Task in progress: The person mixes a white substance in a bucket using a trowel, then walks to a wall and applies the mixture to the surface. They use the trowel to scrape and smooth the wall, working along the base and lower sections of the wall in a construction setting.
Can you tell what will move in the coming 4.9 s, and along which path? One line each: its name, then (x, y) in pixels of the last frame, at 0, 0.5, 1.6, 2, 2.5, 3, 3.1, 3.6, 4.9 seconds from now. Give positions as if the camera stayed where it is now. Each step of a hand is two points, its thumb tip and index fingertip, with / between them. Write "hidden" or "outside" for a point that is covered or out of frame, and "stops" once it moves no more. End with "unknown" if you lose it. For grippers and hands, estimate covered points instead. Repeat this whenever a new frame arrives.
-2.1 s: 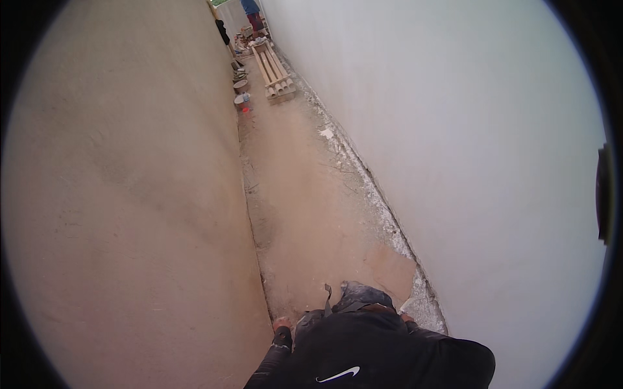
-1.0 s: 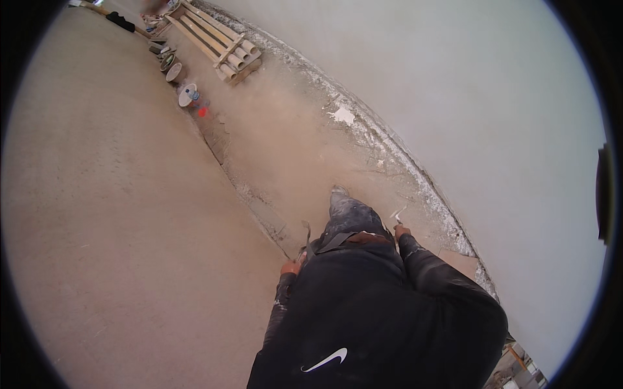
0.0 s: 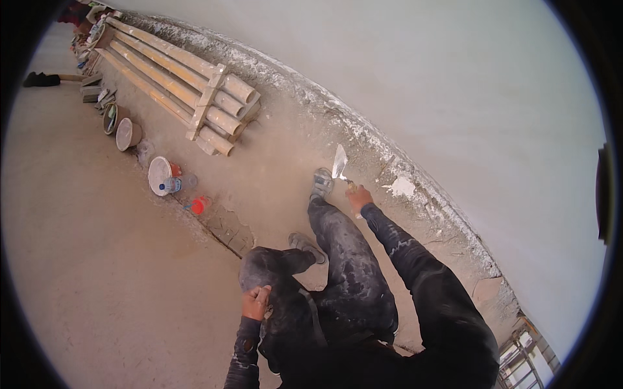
steel trowel with wooden handle: (340, 167) (293, 99) (339, 140) (342, 151) (396, 183) (341, 138) (368, 154) (324, 147) (404, 184)
left hand: (268, 289)/(265, 302) (275, 176)/(272, 184) (278, 153)/(273, 160) (277, 153)/(273, 160) (271, 153)/(266, 160) unknown
right hand: (346, 191)/(355, 190) (293, 116)/(303, 115) (337, 159)/(345, 162) (341, 173)/(348, 174) (388, 198)/(395, 204) (346, 159)/(355, 161) (366, 174)/(375, 177) (331, 169)/(339, 170) (395, 197)/(404, 204)

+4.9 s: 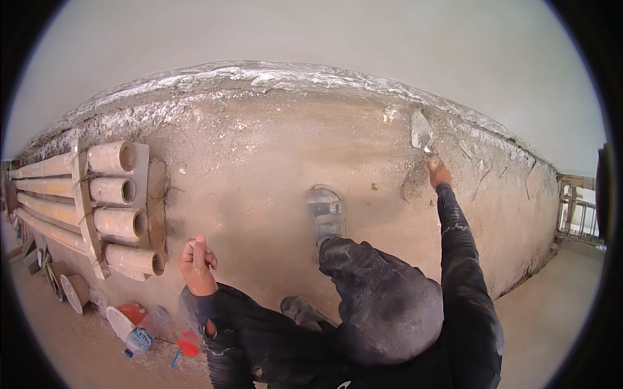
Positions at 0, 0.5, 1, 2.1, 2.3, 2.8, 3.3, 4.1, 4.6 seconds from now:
steel trowel with wooden handle: (422, 135) (339, 156) (408, 160) (439, 153) (436, 160) (416, 145) (410, 140) (428, 142) (457, 151)
left hand: (196, 236)/(201, 253) (201, 228)/(209, 245) (220, 252)/(225, 270) (297, 231)/(287, 252) (281, 247)/(273, 267) (294, 236)/(284, 257) unknown
right hand: (425, 159)/(436, 161) (372, 181)/(384, 172) (420, 187)/(429, 185) (447, 178)/(454, 175) (440, 187)/(447, 185) (424, 166)/(429, 165) (419, 159)/(425, 156) (439, 161)/(446, 160) (457, 167)/(448, 172)

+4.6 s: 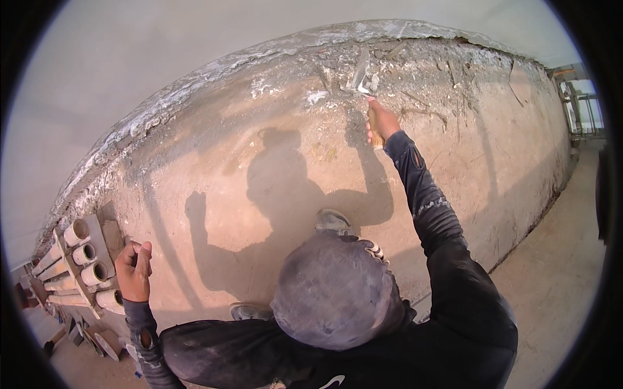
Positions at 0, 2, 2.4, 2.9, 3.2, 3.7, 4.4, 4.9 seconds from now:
steel trowel with wooden handle: (361, 80) (263, 97) (266, 116) (265, 113) (259, 104) (255, 93) (363, 84) (299, 117)
left hand: (145, 243)/(145, 260) (148, 251)/(147, 270) (144, 261)/(145, 280) (145, 262)/(146, 281) (147, 261)/(146, 281) (153, 242)/(150, 262) (141, 270)/(143, 288) (152, 223)/(149, 242)
right hand: (369, 100)/(365, 112) (293, 88)/(294, 77) (297, 102)/(295, 91) (297, 95)/(293, 85) (290, 89)/(288, 80) (280, 92)/(286, 84) (382, 95)/(382, 104) (331, 127)/(343, 121)

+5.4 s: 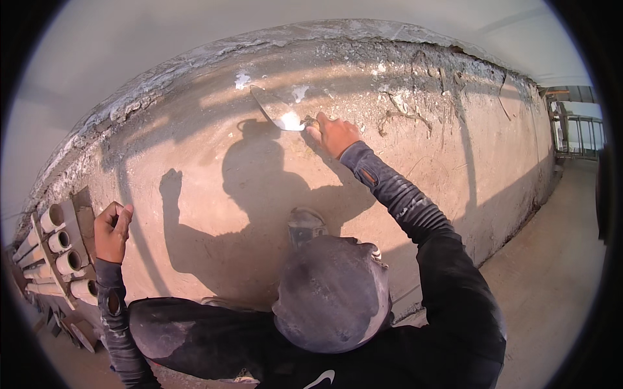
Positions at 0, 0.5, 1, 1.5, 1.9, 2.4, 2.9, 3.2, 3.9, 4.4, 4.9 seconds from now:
steel trowel with wooden handle: (282, 116) (284, 138) (380, 99) (379, 77) (341, 114) (393, 114) (357, 141) (329, 125) (430, 289) (509, 308) (562, 236)
left hand: (128, 206)/(123, 225) (135, 194)/(130, 212) (136, 193)/(131, 210) (132, 215)/(132, 217) (122, 232)/(119, 248) (131, 232)/(128, 249) (146, 241)/(140, 246) (149, 241)/(145, 244) outside (392, 374)/(360, 364) (553, 121)/(549, 123)
right hand: (322, 127)/(335, 119) (318, 152)/(329, 146) (389, 118)/(390, 131) (391, 91)/(397, 98) (369, 132)/(377, 132) (401, 138)/(411, 141) (369, 172)/(376, 174) (345, 151)/(352, 151) (418, 342)/(419, 326) (507, 330)/(493, 341) (564, 243)/(559, 252)

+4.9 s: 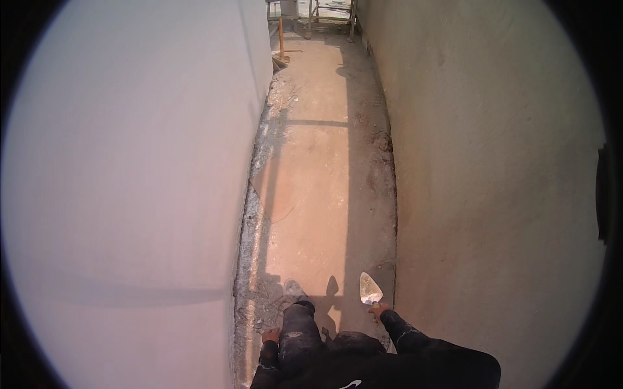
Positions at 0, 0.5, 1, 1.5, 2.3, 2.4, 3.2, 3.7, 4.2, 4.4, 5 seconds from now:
steel trowel with wooden handle: (370, 292) (378, 223) (377, 128) (358, 81) (316, 66) (308, 69) (292, 85) (287, 86) (283, 88) (280, 106) (303, 86)
left hand: (275, 326)/(277, 327) (257, 219)/(261, 224) (289, 152)/(288, 158) (285, 104)/(289, 108) (325, 68)/(327, 71) (314, 76)/(317, 79) (292, 93)/(296, 96) (294, 91)/(298, 94) stops
right hand: (367, 310)/(373, 310) (377, 242)/(385, 242) (377, 139)/(379, 142) (357, 87)/(365, 91) (323, 67)/(325, 66) (317, 70)/(317, 69) (306, 86)/(303, 84) (298, 89)/(297, 88) (294, 93)/(292, 91) (293, 105)/(288, 104) (312, 93)/(311, 89)

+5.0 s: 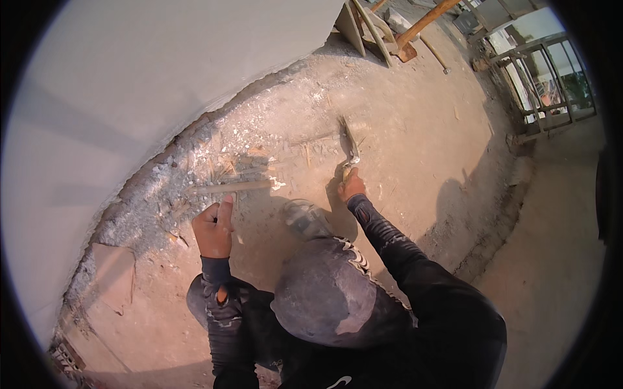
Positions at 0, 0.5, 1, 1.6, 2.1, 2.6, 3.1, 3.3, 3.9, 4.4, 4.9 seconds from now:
steel trowel with wooden handle: (350, 148) (303, 165) (343, 189) (358, 163) (395, 131) (491, 20) (346, 179) (277, 181) (246, 157) (255, 129) (252, 171)
thin metal rod: (213, 193) hidden hidden hidden (343, 154) outside hidden hidden hidden hidden hidden
long flat wood strip: (234, 187) (234, 187) (234, 187) (234, 187) (234, 187) (234, 187) (234, 187) (214, 199) (217, 203) (226, 221) (226, 221)
left hand: (228, 198)/(229, 225) (221, 176)/(220, 194) (239, 178)/(239, 166) (265, 175)/(266, 165) (339, 168)/(346, 155) (269, 195)/(261, 178) (203, 235)/(200, 231) (200, 233)/(197, 229) (205, 237)/(202, 233) (192, 257)/(190, 254) (193, 248)/(191, 243)
right hand: (343, 183)/(355, 173) (317, 207)/(322, 194) (338, 228)/(345, 220) (334, 198)/(338, 195) (360, 162)/(368, 162) (443, 21)/(449, 27) (337, 213)/(346, 203) (294, 217)/(297, 200) (257, 195)/(261, 177) (257, 171)/(264, 154) (275, 200)/(274, 182)

